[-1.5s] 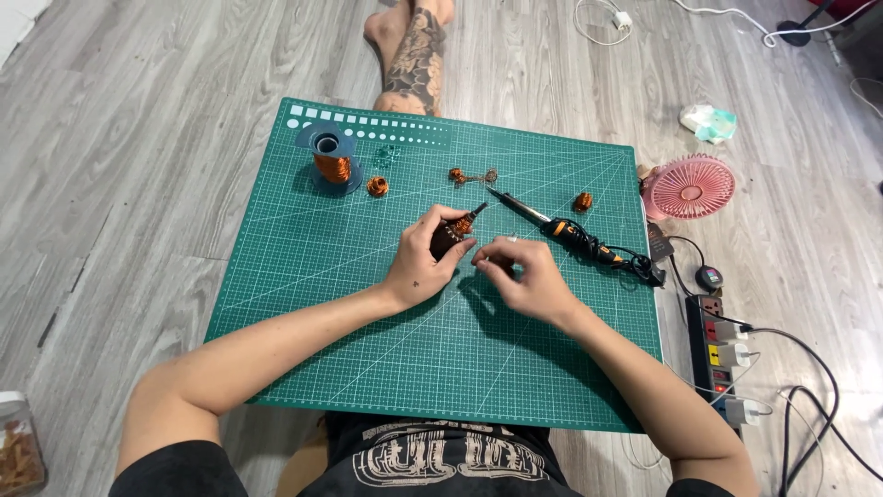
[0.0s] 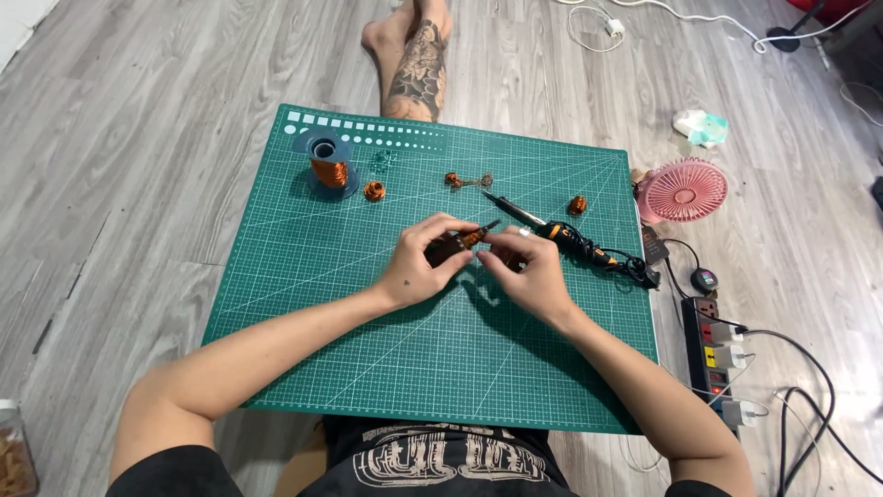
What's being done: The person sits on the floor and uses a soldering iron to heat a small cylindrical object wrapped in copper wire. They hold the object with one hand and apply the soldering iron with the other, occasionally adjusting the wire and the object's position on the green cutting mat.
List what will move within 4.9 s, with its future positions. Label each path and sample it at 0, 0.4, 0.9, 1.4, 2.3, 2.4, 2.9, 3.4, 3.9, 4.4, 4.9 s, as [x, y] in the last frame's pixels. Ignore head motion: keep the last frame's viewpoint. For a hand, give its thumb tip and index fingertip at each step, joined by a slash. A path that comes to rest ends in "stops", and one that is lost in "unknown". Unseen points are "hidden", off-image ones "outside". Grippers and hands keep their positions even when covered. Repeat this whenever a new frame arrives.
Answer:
copper-wound motor armature: [453, 244] [460, 246] [464, 246] [466, 273] [490, 301] [491, 298] [491, 305] [487, 298] [488, 305] [490, 309] [487, 299]
left hand: [472, 250]/[478, 225] [484, 262]/[478, 219] [473, 252]/[490, 223] [477, 266]/[487, 258] [503, 337]/[511, 337] [502, 334]/[510, 332] [506, 332]/[510, 332] [503, 324]/[510, 324] [502, 336]/[510, 344] [505, 341]/[511, 348] [511, 335]/[512, 332]
right hand: [481, 254]/[479, 245] [477, 254]/[481, 245] [483, 246]/[487, 241] [486, 256]/[488, 252] [485, 253]/[483, 248] [489, 250]/[486, 244] [493, 255]/[485, 246] [498, 260]/[487, 265] [500, 266]/[487, 269] [491, 273]/[484, 275] [516, 243]/[516, 240]

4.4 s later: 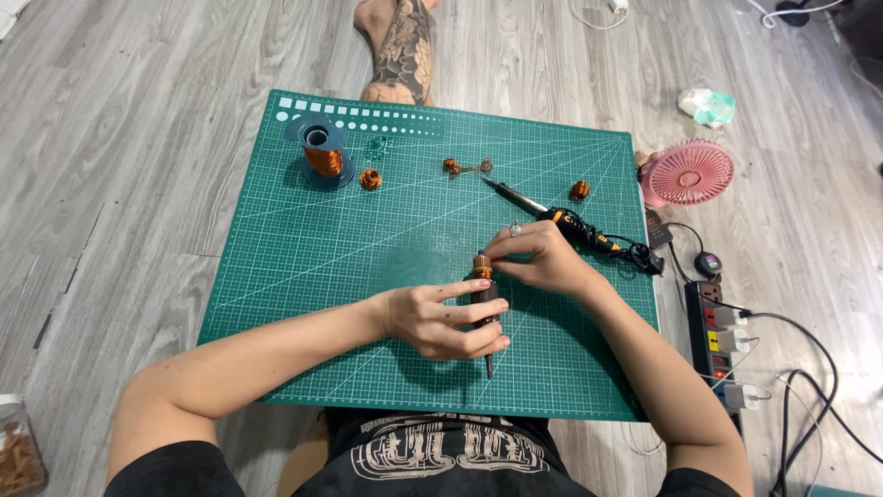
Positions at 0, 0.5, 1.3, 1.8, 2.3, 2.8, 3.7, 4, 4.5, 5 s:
copper-wound motor armature: [486, 300] [483, 289] [485, 300] [485, 298] [492, 318] [492, 319] [490, 316] [487, 307] [491, 336] [489, 318]
left hand: [502, 332]/[508, 339] [508, 326]/[509, 323] [504, 343]/[511, 339] [504, 330]/[509, 328] [503, 363]/[511, 357] [502, 362]/[512, 357] [505, 360]/[513, 356] [502, 347]/[512, 347] [494, 356]/[502, 378] [496, 352]/[507, 358]
right hand: [488, 262]/[481, 263] [514, 231]/[513, 227] [494, 232]/[490, 227] [507, 228]/[503, 223] [482, 245]/[484, 233] [503, 252]/[481, 243] [483, 265]/[481, 265] [508, 225]/[496, 231] [491, 244]/[482, 249] [503, 222]/[491, 200]

